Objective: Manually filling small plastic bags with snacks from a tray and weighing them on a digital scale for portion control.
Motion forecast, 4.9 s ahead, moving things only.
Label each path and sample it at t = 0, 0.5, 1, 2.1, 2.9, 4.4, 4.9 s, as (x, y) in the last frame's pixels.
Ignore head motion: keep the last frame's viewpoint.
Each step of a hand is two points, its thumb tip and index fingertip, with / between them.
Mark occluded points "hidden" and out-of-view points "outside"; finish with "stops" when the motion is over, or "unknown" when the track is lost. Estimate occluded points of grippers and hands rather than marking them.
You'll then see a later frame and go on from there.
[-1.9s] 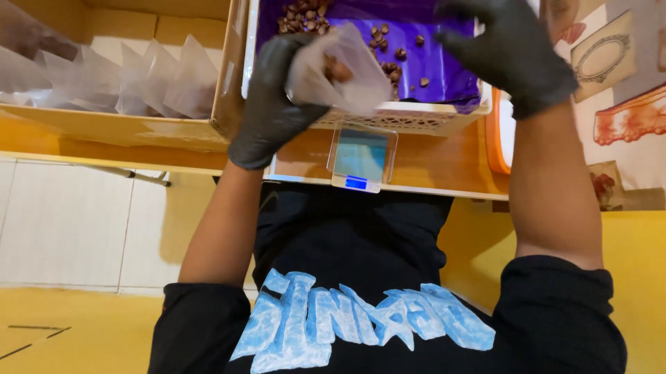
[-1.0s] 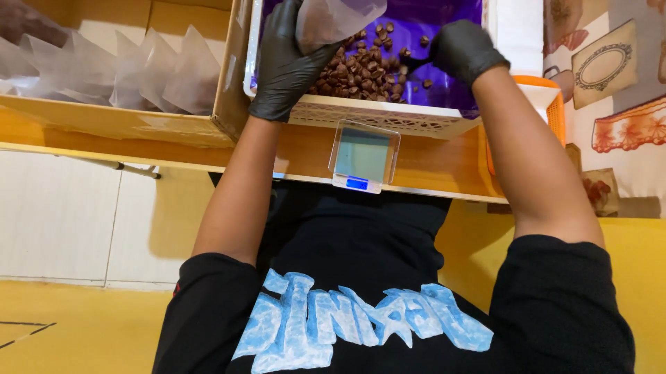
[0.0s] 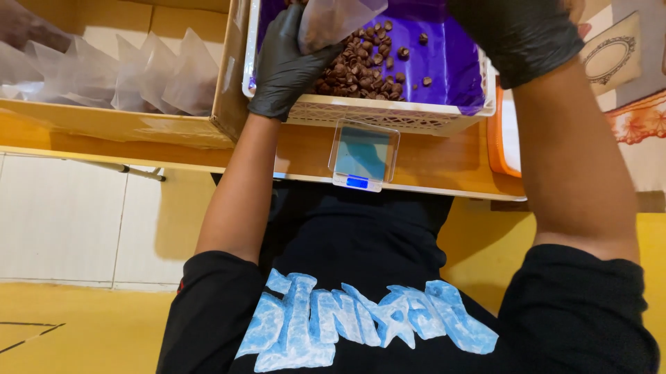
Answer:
translucent plastic snack bag: (335, 21) (324, 43) (376, 111) (356, 150) stops
black plastic spoon: (412, 65) (420, 88) stops
left hand: (344, 44)/outside (329, 17)/outside (394, 130)/(377, 91) (294, 133)/(286, 130) (297, 136)/(290, 133) stops
right hand: (459, 31)/(454, 36) (432, 67)/(444, 36) (419, 142)/(412, 125) (433, 155)/(439, 145) (428, 158)/(433, 147) stops

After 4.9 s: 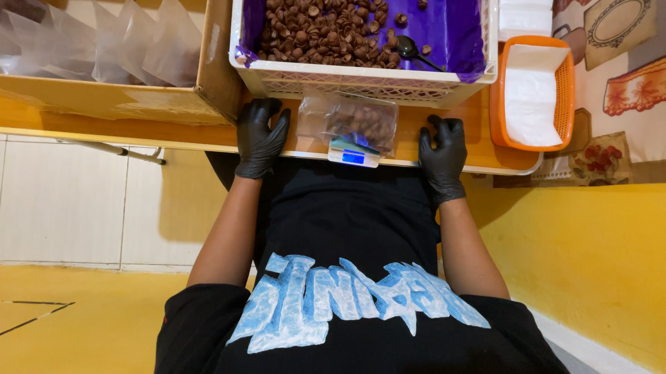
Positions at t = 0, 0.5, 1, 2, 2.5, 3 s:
translucent plastic snack bag: (349, 121) (349, 121) (369, 111) (412, 140) (393, 171) (367, 174)
left hand: (289, 109)/(281, 105) (302, 106)/(299, 105) (358, 102)/(358, 99) (395, 123)/(391, 122) (380, 146)/(408, 124) (343, 151)/(371, 127)
right hand: (425, 129)/(430, 118) (425, 129)/(430, 118) (429, 125)/(434, 111) (377, 160)/(396, 116) (410, 209)/(417, 170) (407, 201)/(407, 186)

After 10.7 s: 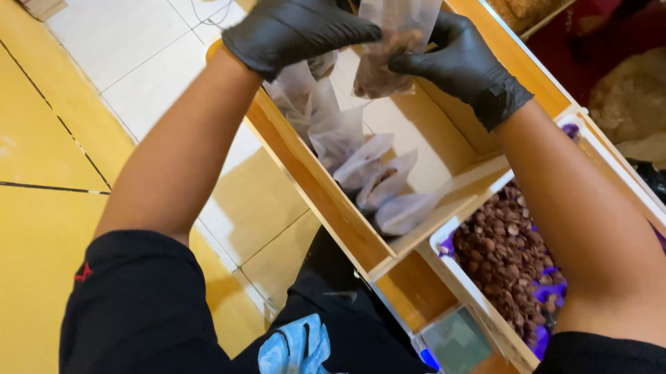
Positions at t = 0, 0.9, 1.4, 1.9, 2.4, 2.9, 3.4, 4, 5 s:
translucent plastic snack bag: (393, 47) (322, 37) (492, 209) stops
left hand: (374, 28)/(369, 21) (295, 36)/(283, 32) outside (574, 224)/(565, 235) outside outside outside outside outside
right hand: (393, 62)/(391, 29) (356, 101)/(358, 96) (415, 81)/(413, 66) outside outside outside outside outside outside

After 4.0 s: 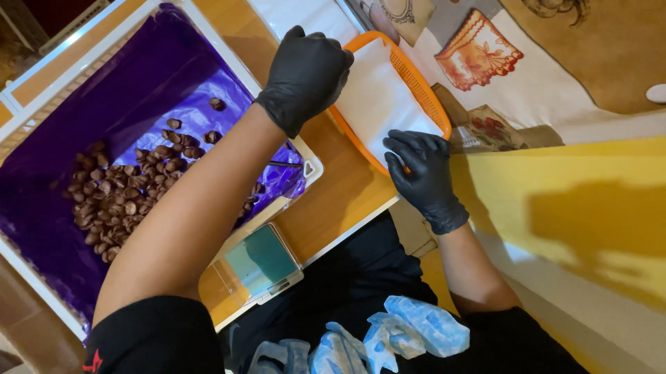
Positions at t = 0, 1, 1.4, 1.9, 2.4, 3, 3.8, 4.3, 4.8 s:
translucent plastic snack bag: (383, 100) (348, 174) (292, 235) (228, 256) (135, 270) outside outside outside (5, 300)
left hand: (341, 65)/(337, 66) (359, 157)/(335, 146) (290, 177)/(262, 190) (186, 196)/(187, 211) (187, 297)/(33, 211) (26, 315)/outside (93, 247)/(64, 236) (72, 252)/(44, 255) (120, 255)/outside
right hand: (390, 152)/(385, 142) (375, 147)/(366, 138) (355, 142)/(332, 153) (318, 164)/(300, 178) (199, 184)/(190, 195) (62, 250)/(43, 261) (55, 261)/(23, 263) (84, 250)/(87, 251) (107, 239)/(98, 250)

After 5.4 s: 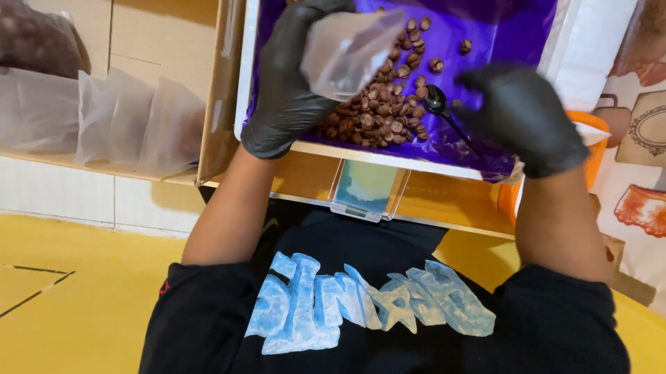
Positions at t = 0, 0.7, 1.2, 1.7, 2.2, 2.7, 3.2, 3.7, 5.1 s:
black plastic spoon: (443, 110) (404, 91) (412, 85) (392, 42) (395, 97) (440, 68) (519, 52) hidden (468, 178)
translucent plastic snack bag: (349, 52) (343, 48) (349, 50) (355, 62) (377, 55) (417, 41) (428, 27) outside (422, 95)
left hand: (376, 75)/(343, 8) (361, 57)/(334, 14) (366, 65)/(335, 13) (374, 75)/(350, 18) (409, 78)/(401, 17) (402, 85)/(405, 34) (409, 80)/(408, 55) (407, 37)/outside (421, 142)/(449, 56)
right hand: (443, 104)/(453, 87) (432, 101)/(409, 92) (445, 91)/(430, 74) (437, 39)/(408, 26) (418, 55)/(407, 28) (454, 7)/(464, 23) outside outside (447, 132)/(428, 98)

